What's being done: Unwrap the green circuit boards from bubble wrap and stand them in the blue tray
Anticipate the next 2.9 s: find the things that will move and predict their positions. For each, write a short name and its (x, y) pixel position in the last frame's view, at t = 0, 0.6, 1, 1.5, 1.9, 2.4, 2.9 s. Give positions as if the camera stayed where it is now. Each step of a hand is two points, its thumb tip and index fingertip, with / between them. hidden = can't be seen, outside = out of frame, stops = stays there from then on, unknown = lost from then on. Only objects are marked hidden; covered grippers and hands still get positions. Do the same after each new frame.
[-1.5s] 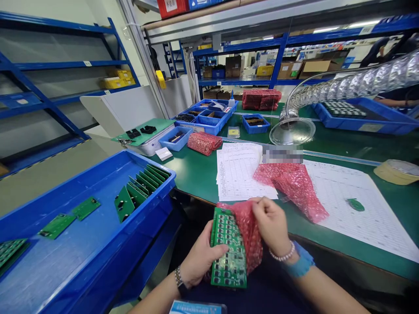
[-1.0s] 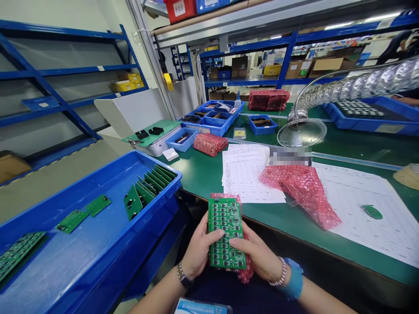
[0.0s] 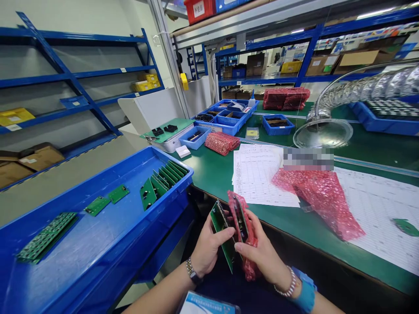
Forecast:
green circuit board: (223, 235) (120, 206) (136, 204) (136, 205) (136, 205) (136, 206) hidden
green circuit board: (227, 231) (111, 208) (127, 202) stops
green circuit board: (240, 222) (248, 224) (248, 225) (250, 225) (245, 226) (246, 227) (239, 227)
green circuit board: hidden (258, 212) (259, 212) (261, 213) (255, 213) (257, 215) (248, 215)
pink bubble wrap sheet: (244, 235) (250, 231) (251, 233) (252, 234) (248, 234) (249, 235) (241, 235)
left hand: (231, 228)/(227, 211) (129, 189)/(130, 195) (145, 184)/(144, 193) (132, 190)/(133, 195) unknown
right hand: (239, 243)/(243, 210) (254, 224)/(242, 219) (254, 226)/(243, 220) (257, 227)/(244, 221) (251, 227)/(240, 222) (252, 228)/(241, 222) (245, 229)/(237, 218)

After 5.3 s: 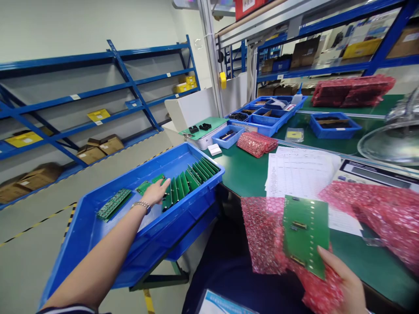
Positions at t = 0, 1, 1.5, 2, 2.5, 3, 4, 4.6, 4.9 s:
green circuit board: (167, 197) (172, 195) (176, 193) stops
green circuit board: hidden (153, 193) (162, 198) (160, 201) (179, 200) stops
pink bubble wrap sheet: hidden (275, 242) (272, 249) (274, 253) (299, 274) (273, 278) (260, 235) (264, 252) (259, 239)
left hand: (172, 179)/(165, 179) (158, 179)/(174, 183) (168, 186)/(159, 186) (168, 183)/(153, 180) (259, 224)/(264, 224) (232, 239)/(230, 238) (234, 230)/(226, 253) (276, 278)/(271, 266) (254, 241)/(257, 238)

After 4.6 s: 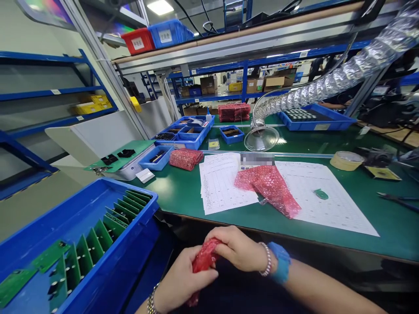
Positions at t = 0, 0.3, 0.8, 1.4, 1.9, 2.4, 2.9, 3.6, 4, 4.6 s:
pink bubble wrap sheet: (204, 260) (199, 251) (198, 276) (194, 238) (203, 229) (204, 225) (207, 236) (210, 225) (217, 224) hidden
left hand: (217, 277)/(214, 269) (196, 255)/(199, 250) (210, 277)/(202, 276) (198, 234)/(194, 229) (201, 229)/(195, 219) (201, 228)/(205, 215) (201, 229)/(203, 220) (202, 226)/(206, 210) (207, 226)/(205, 218) unknown
right hand: (214, 244)/(208, 250) (207, 253)/(204, 254) (208, 253)/(202, 255) (191, 262)/(196, 247) (208, 228)/(203, 228) (210, 220)/(199, 216) (211, 225)/(205, 213) (212, 230)/(208, 215) (221, 218)/(222, 223) (268, 179)/(278, 173)

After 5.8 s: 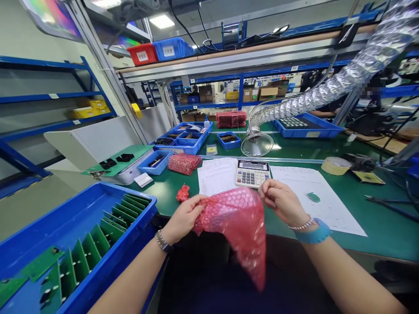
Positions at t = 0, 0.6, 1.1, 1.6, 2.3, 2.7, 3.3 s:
pink bubble wrap sheet: (239, 222) (208, 245) (212, 285) (215, 263) (222, 254) (211, 268) (188, 228)
left hand: (209, 204)/(215, 203) (187, 203)/(180, 203) (186, 235)/(202, 234) (214, 251)/(222, 242) (222, 290)/(222, 277) (218, 287)/(217, 275) (164, 235)/(178, 249)
right hand: (265, 193)/(264, 192) (227, 249)/(219, 242) (232, 244)/(226, 250) (238, 207)/(232, 219) (243, 206)/(233, 204) (227, 241)/(210, 235) (225, 218)/(229, 220)

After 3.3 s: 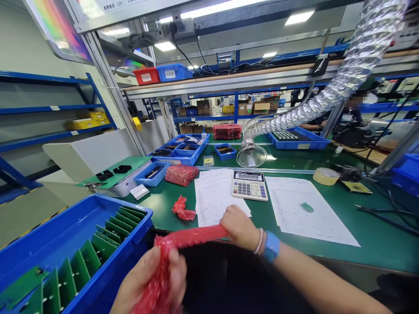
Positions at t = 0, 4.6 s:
pink bubble wrap sheet: (183, 240) (227, 228)
right hand: (221, 230)/(225, 232) (230, 219)/(233, 232)

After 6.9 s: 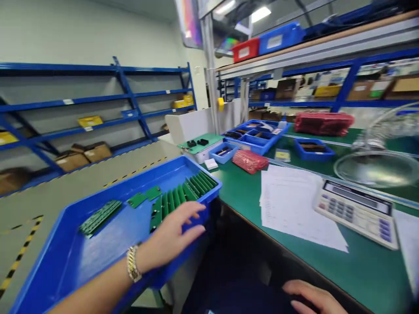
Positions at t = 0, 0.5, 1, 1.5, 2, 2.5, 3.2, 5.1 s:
green circuit board: (156, 214) (156, 215) (162, 210) (163, 207) (168, 205) (170, 207) (168, 212) (168, 212)
green circuit board: hidden (184, 193) (187, 194) (185, 194) (190, 174) (188, 168) (176, 187) (109, 208)
left hand: (201, 225)/(205, 207) (163, 202)/(155, 201) (167, 201)/(168, 198) (169, 197)/(172, 200) (172, 195)/(173, 196) (173, 196)/(169, 202) (146, 174)/(153, 179) unknown

